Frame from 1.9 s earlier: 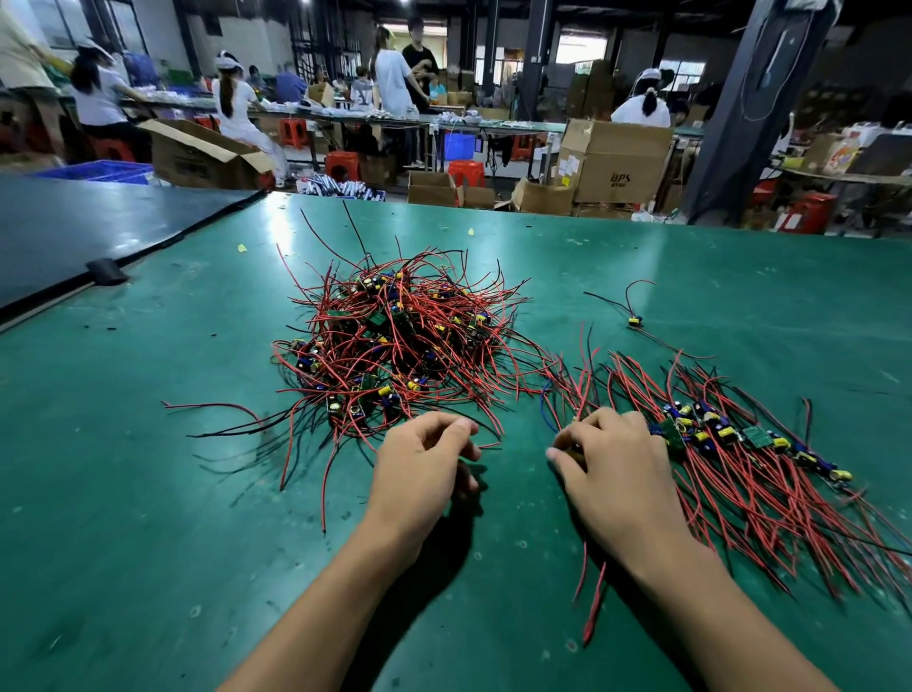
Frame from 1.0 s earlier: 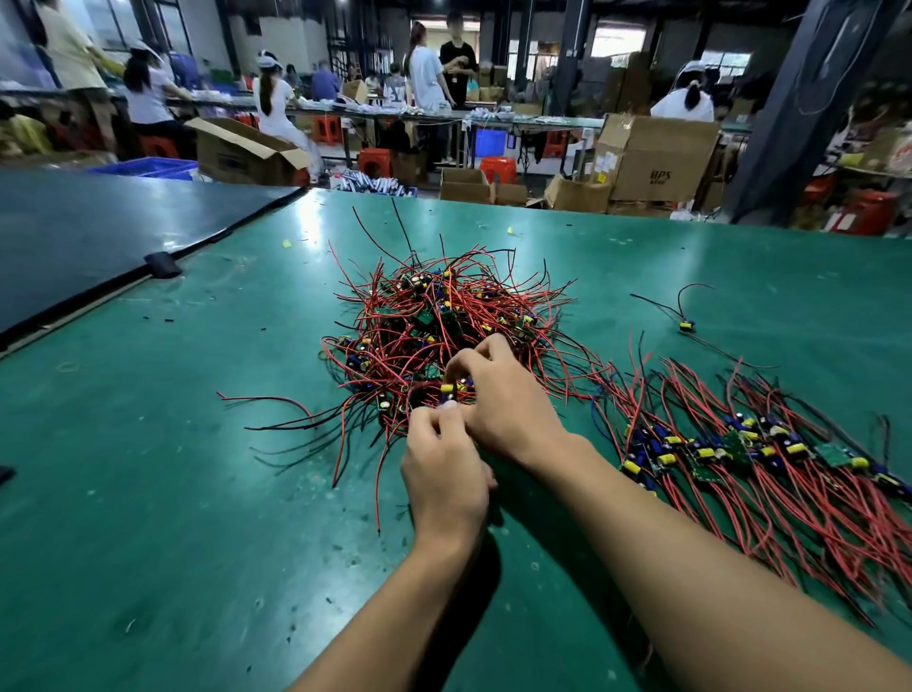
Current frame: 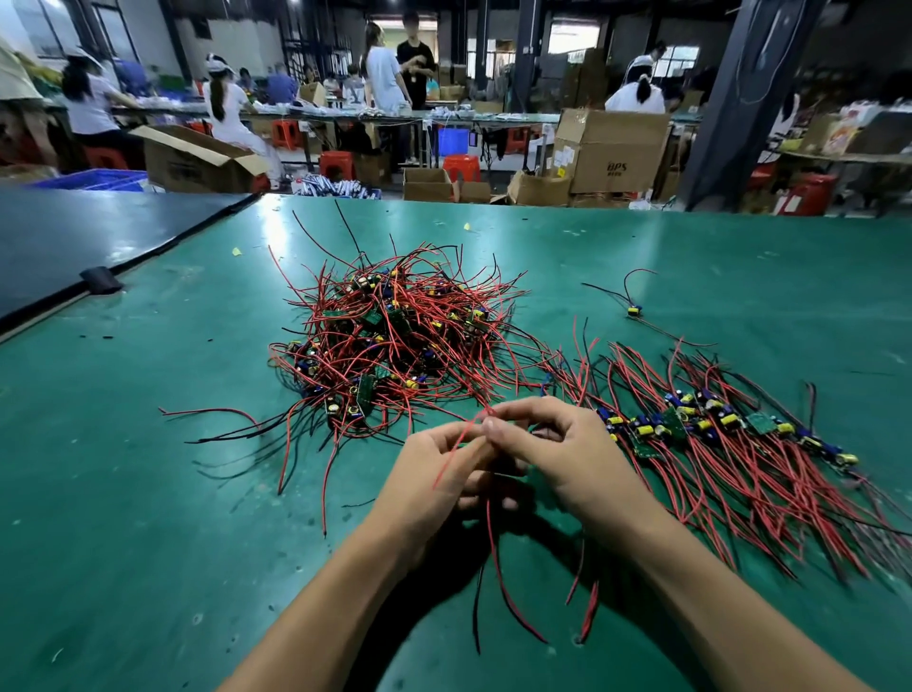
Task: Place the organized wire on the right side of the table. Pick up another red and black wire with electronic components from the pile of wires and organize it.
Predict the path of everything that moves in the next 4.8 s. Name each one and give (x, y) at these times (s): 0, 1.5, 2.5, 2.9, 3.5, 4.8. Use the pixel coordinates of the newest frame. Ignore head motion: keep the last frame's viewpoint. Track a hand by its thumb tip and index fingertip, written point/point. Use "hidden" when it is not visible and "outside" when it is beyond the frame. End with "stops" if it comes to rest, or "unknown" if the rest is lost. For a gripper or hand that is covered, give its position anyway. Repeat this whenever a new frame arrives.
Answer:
red and black wire with small circuit board: (484, 459) (489, 481) (487, 482) (478, 479) (471, 423) (528, 452)
left hand: (509, 434)/(513, 443) (511, 448)/(517, 464) (514, 451)/(512, 468) (511, 456)/(510, 470) (467, 391)/(471, 403) (535, 455)/(516, 432)
right hand: (482, 426)/(483, 416) (521, 392)/(502, 420) (548, 377)/(516, 408) (588, 366)/(573, 392) (485, 451)/(484, 447) (502, 419)/(489, 417)

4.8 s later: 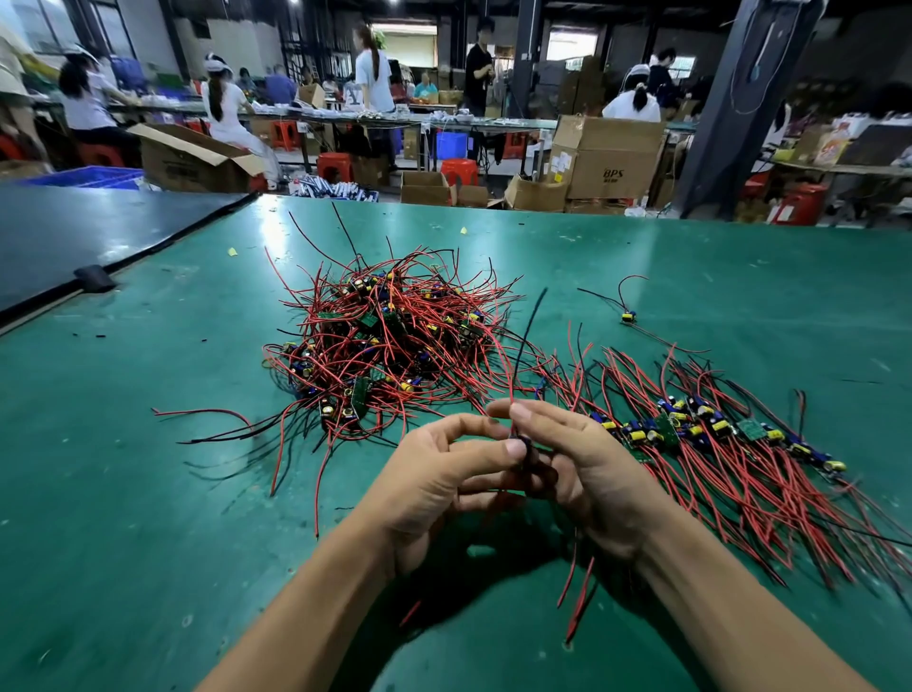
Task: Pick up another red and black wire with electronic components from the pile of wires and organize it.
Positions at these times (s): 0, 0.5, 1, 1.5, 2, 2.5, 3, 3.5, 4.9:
red and black wire with small circuit board: (522, 457) (511, 461) (508, 481) (515, 489) (489, 495) (489, 493) (480, 499) (492, 456) (576, 481)
left hand: (528, 459)/(509, 436) (517, 448)/(516, 451) (513, 461)/(531, 462) (527, 461)/(533, 474) (515, 461)/(520, 475) (517, 462)/(517, 480) (507, 462)/(505, 482) (432, 378)/(502, 416) (362, 405)/(381, 408)
right hand: (496, 423)/(483, 421) (506, 418)/(484, 428) (492, 428)/(467, 429) (538, 385)/(517, 414) (501, 414)/(481, 424) (565, 380)/(554, 402) (578, 376)/(556, 403) (487, 436)/(499, 413) (358, 384)/(369, 380)

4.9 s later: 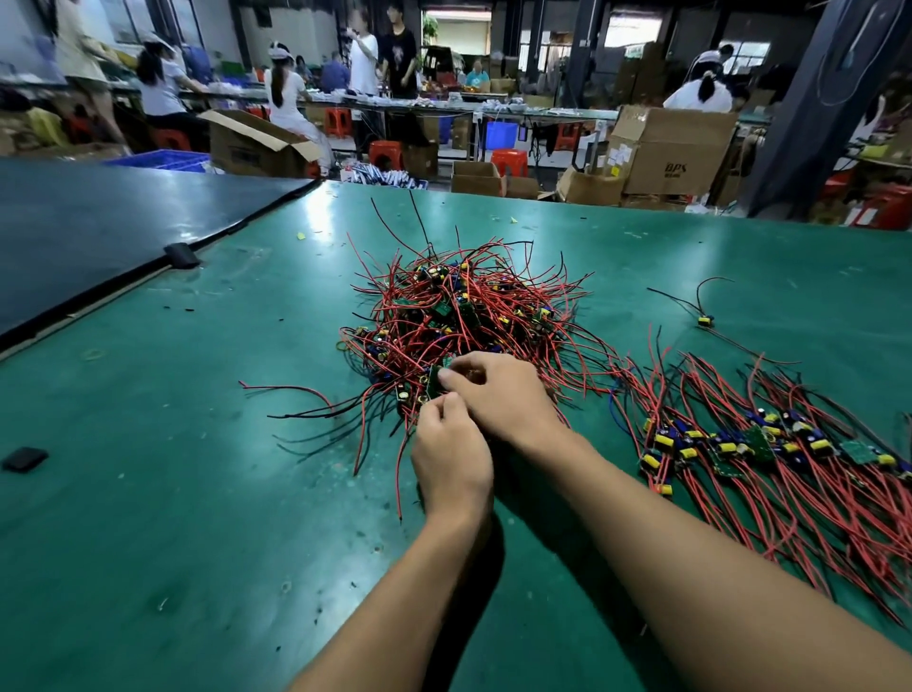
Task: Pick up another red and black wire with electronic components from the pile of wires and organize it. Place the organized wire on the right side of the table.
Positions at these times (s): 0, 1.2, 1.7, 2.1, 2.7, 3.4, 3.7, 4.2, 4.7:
red and black wire with small circuit board: (436, 381) (589, 431) (562, 420) (581, 433) (596, 464) (589, 477) (583, 483) (586, 487) (577, 484)
left hand: (441, 393)/(457, 397) (576, 429)/(577, 437) (559, 420)/(547, 424) (568, 439)/(570, 426) (585, 451)/(584, 456) (592, 454)/(602, 469) (592, 459)/(592, 474) (606, 466)/(619, 476) (602, 459)/(602, 486)
right hand: (437, 372)/(444, 368) (574, 450)/(566, 419) (605, 434)/(596, 434) (570, 441)/(559, 414) (582, 413)/(590, 450) (580, 419)/(549, 428) (597, 400)/(573, 438) (627, 384)/(594, 431) (618, 386)/(575, 425)

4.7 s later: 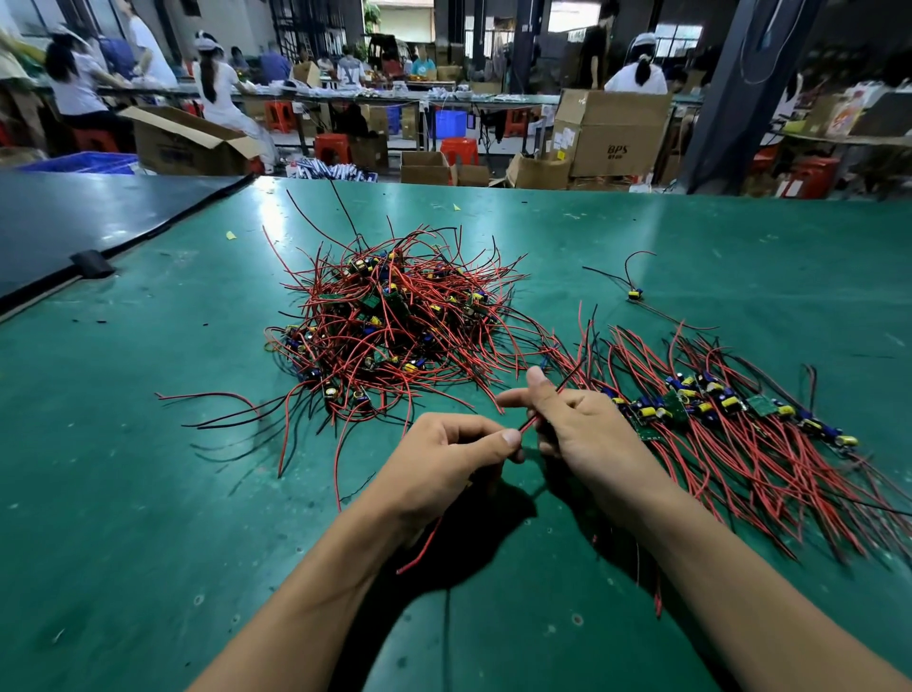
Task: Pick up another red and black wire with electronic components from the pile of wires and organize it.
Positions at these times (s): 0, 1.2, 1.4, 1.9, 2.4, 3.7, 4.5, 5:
red and black wire with small circuit board: (484, 464) (451, 423) (457, 413) (504, 385) (512, 426) hidden (613, 273) (613, 273)
left hand: (520, 437)/(520, 463) (444, 378)/(453, 384) (451, 383)/(449, 377) (489, 442)/(504, 399) (513, 424)/(514, 421) (487, 410)/(491, 409) (458, 422)/(454, 436) (448, 432)/(450, 445)
right hand: (533, 364)/(498, 406) (467, 455)/(473, 431) (459, 434)/(478, 451) (530, 358)/(539, 409) (533, 363)/(530, 405) (545, 249)/(581, 251) (441, 373)/(454, 368) (384, 402)/(372, 369)

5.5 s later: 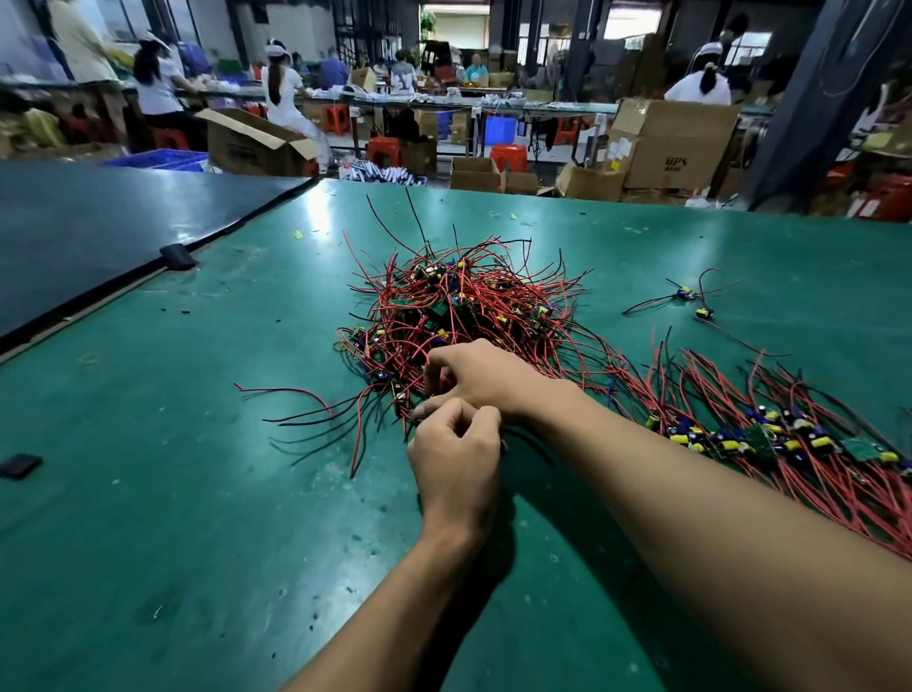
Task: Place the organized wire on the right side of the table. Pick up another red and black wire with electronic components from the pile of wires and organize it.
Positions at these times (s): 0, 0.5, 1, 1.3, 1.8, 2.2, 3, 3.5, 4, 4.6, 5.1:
red and black wire with small circuit board: (435, 388) (436, 405) (443, 326) (566, 318) (610, 415) (606, 427) (608, 475) (588, 487) (576, 489) (568, 490) (566, 492)
left hand: (490, 421)/(487, 446) (563, 469)/(560, 467) (545, 454)/(548, 460) (517, 415)/(529, 416) (627, 452)/(610, 449) (587, 443)/(584, 439) (608, 461)/(613, 465) (615, 468)/(635, 478) (606, 459)/(621, 478) (597, 455)/(606, 476) (601, 456)/(611, 475)
right hand: (419, 405)/(431, 388) (418, 407)/(447, 406) (444, 307)/(443, 325) (564, 315)/(535, 307) (612, 417)/(606, 403) (603, 426)/(582, 402) (603, 416)/(602, 436) (587, 432)/(559, 439) (642, 379)/(607, 415) (605, 400)/(580, 432) (665, 384)/(652, 403)

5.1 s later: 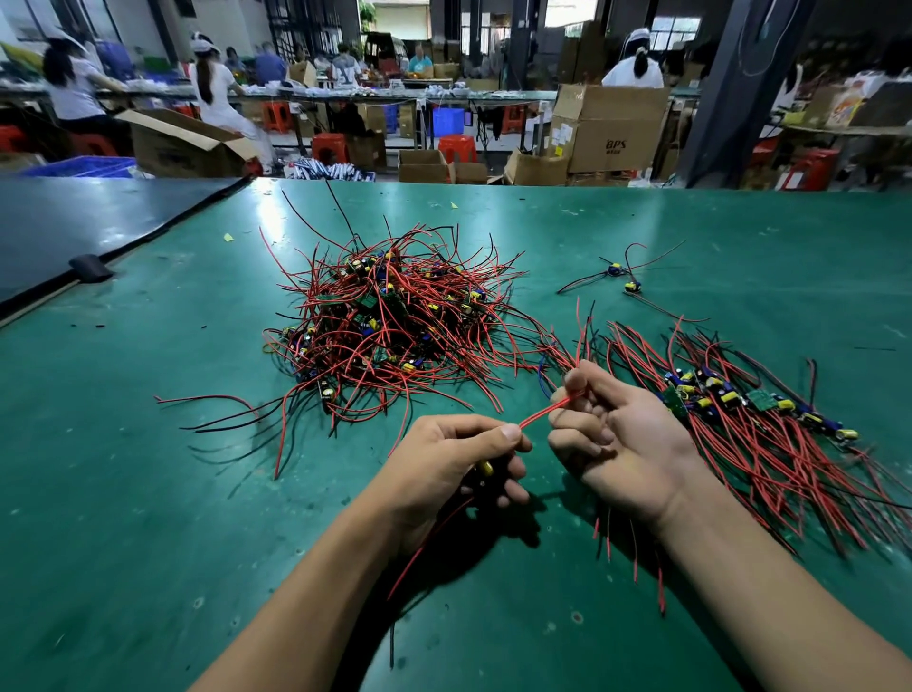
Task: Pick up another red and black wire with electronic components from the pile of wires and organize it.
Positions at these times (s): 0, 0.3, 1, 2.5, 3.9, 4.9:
red and black wire with small circuit board: (487, 469) (455, 421) (517, 375) (514, 486) (504, 484) (479, 512)
left hand: (518, 431)/(528, 449) (452, 371)/(459, 381) (501, 395)/(506, 381) (533, 459)/(542, 462) (537, 443)/(537, 454) (529, 432)/(535, 452)
right hand: (580, 357)/(564, 375) (493, 426)/(488, 425) (545, 368)/(526, 411) (494, 412)/(502, 468) (542, 362)/(520, 397) (527, 380)/(525, 438)

